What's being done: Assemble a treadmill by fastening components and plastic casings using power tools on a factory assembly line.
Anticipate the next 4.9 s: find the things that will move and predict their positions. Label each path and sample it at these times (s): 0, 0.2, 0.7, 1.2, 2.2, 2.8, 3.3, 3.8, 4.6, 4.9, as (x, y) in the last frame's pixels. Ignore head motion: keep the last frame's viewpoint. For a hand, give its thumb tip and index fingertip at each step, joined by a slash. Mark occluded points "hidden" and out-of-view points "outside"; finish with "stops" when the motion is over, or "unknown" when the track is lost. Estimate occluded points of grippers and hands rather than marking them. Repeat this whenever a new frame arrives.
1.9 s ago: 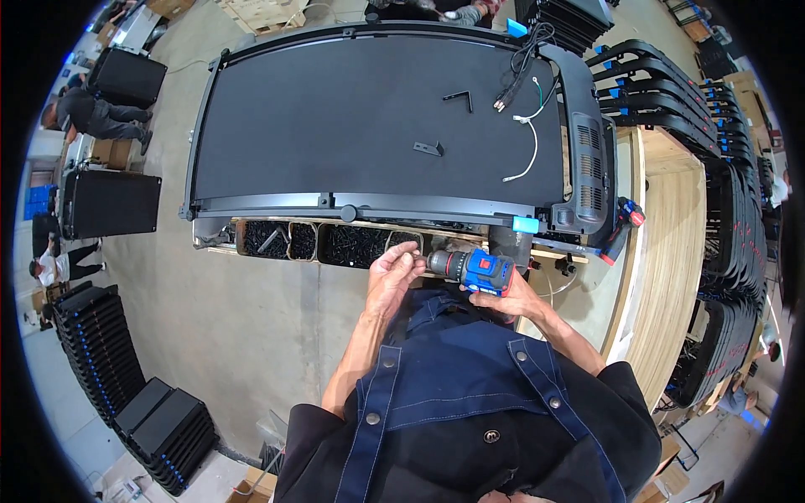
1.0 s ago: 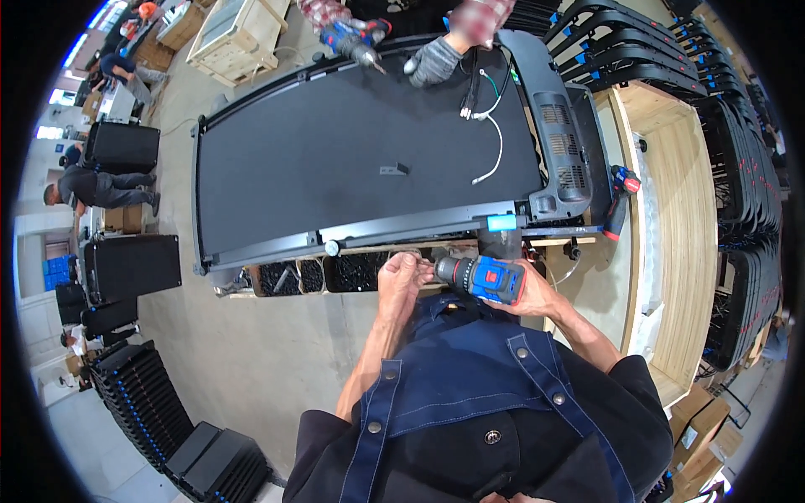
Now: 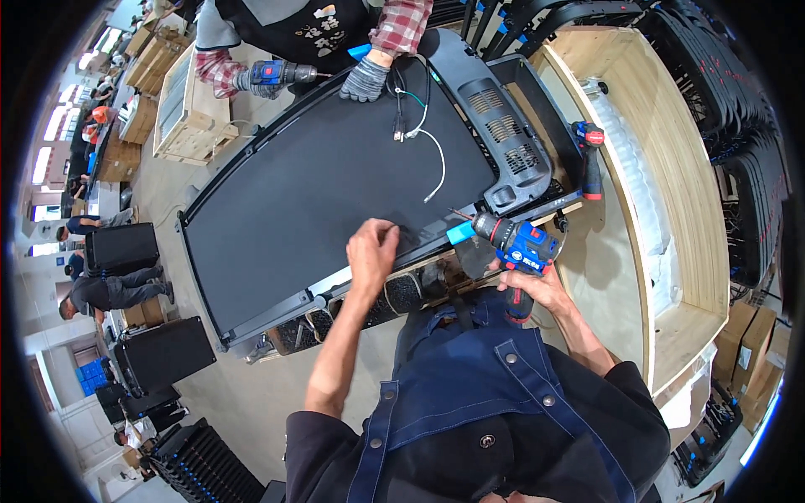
blue and red cordless drill: (518, 241) (521, 243) (511, 244) (475, 212) (471, 216) (509, 236) (492, 280) (501, 283) (489, 221) (496, 235)
small black L-shaped bracket: (395, 231) (411, 240) (426, 223) hidden hidden (428, 229) stops
small screw: (453, 210) (449, 215) (442, 225) hidden hidden hidden hidden hidden hidden hidden
left hand: (392, 229)/(388, 228) (415, 238)/(405, 241) (424, 226)/(423, 218) (424, 223)/(420, 215) (424, 286)/(420, 280) (410, 297)/(407, 296) (407, 288)/(414, 285) (417, 284)/(420, 279) (445, 242)/(462, 243) (448, 245)/(464, 246)
right hand: (503, 277)/(499, 252) (506, 279)/(502, 251) (508, 278)/(501, 253) (501, 237)/(495, 219) (487, 231)/(485, 216) (507, 268)/(494, 247) (485, 316)/(474, 284) (489, 318)/(481, 294) (498, 242)/(496, 228) (492, 244)/(473, 220)

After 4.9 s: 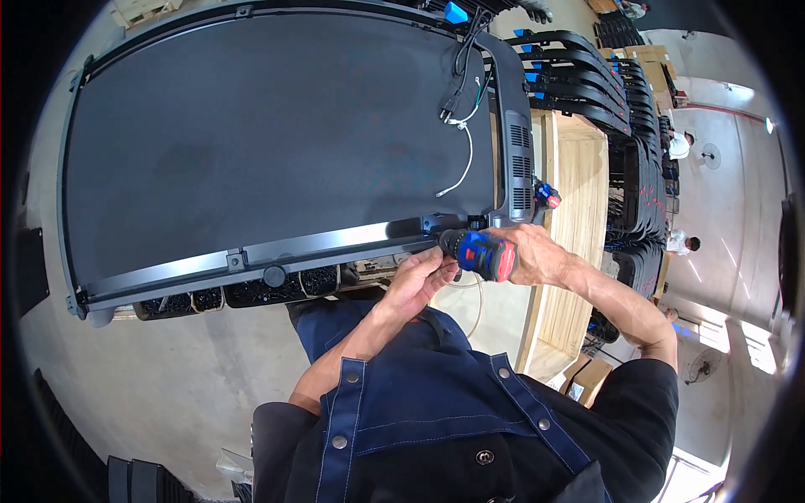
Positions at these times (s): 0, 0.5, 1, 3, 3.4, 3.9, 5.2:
blue and red cordless drill: (481, 253) (493, 274) (499, 252) (361, 271) stops
black treadmill with motor cover: (308, 136) (308, 136) (308, 136) (231, 182) (67, 369) (39, 301) hidden
left hand: (435, 247)/(449, 252) (498, 296)/(487, 266) (506, 268)/(510, 247) (191, 387)/(144, 382) unknown
right hand: (499, 265)/(484, 236) (506, 272)/(481, 238) (499, 278)/(486, 251) (356, 204)/(323, 198) (146, 275)/(133, 284) (52, 347)/(53, 345) unknown

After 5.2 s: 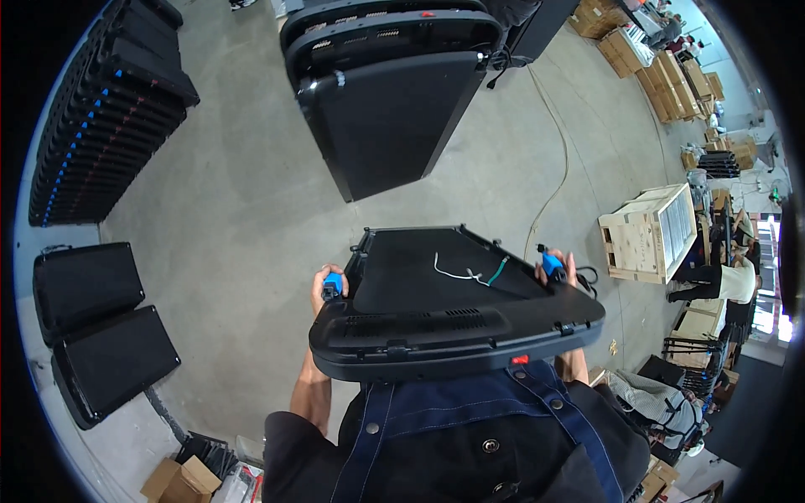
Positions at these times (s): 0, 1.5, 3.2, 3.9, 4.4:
black treadmill with motor cover: (440, 287) (399, 143) stops
left hand: (325, 268)/(340, 275) (426, 307)/(419, 306) (431, 500)/(426, 496) (523, 497)/(516, 493) outside
right hand: (573, 254)/(549, 255) (389, 398)/(382, 396) (530, 465)/(534, 461) outside outside

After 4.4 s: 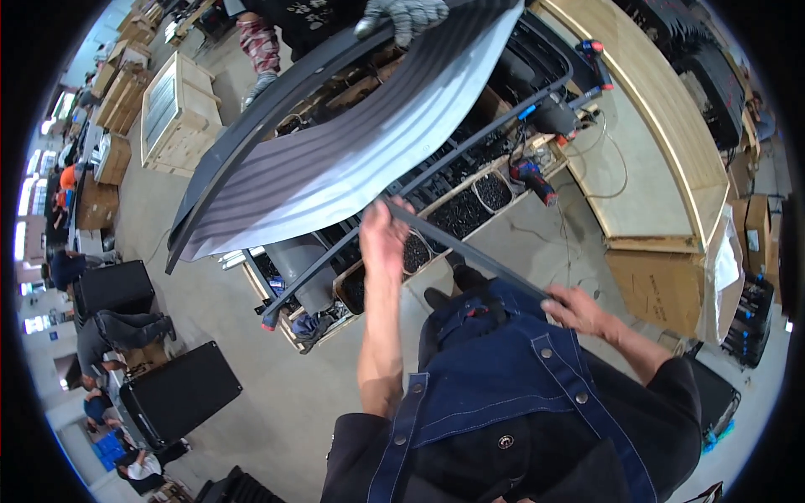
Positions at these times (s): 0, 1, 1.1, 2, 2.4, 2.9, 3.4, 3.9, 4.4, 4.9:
long black strip: (465, 249) (349, 151) (354, 151) hidden hidden hidden hidden hidden hidden hidden
running board with belt: (340, 141) (350, 131) (351, 117) (352, 117) (346, 134) (350, 136) (355, 136) (381, 129) (360, 135) (363, 144)
left hand: (376, 202)/(385, 196) (239, 157)/(252, 150) (247, 157)/(261, 151) (304, 221)/(320, 209) (307, 242)/(312, 244) (323, 245)/(335, 249) (309, 251)/(317, 247) (299, 252)/(305, 247) (305, 300)/(332, 289) (433, 301)/(437, 313)
right hand: (544, 305)/(544, 301) (356, 160)/(355, 159) (358, 161)/(356, 169) (523, 69)/(512, 68) (534, 70)/(534, 79) (532, 85)/(532, 88) (540, 102)/(548, 96) (532, 107)/(537, 95) (585, 137)/(598, 135) (584, 126)/(587, 124)

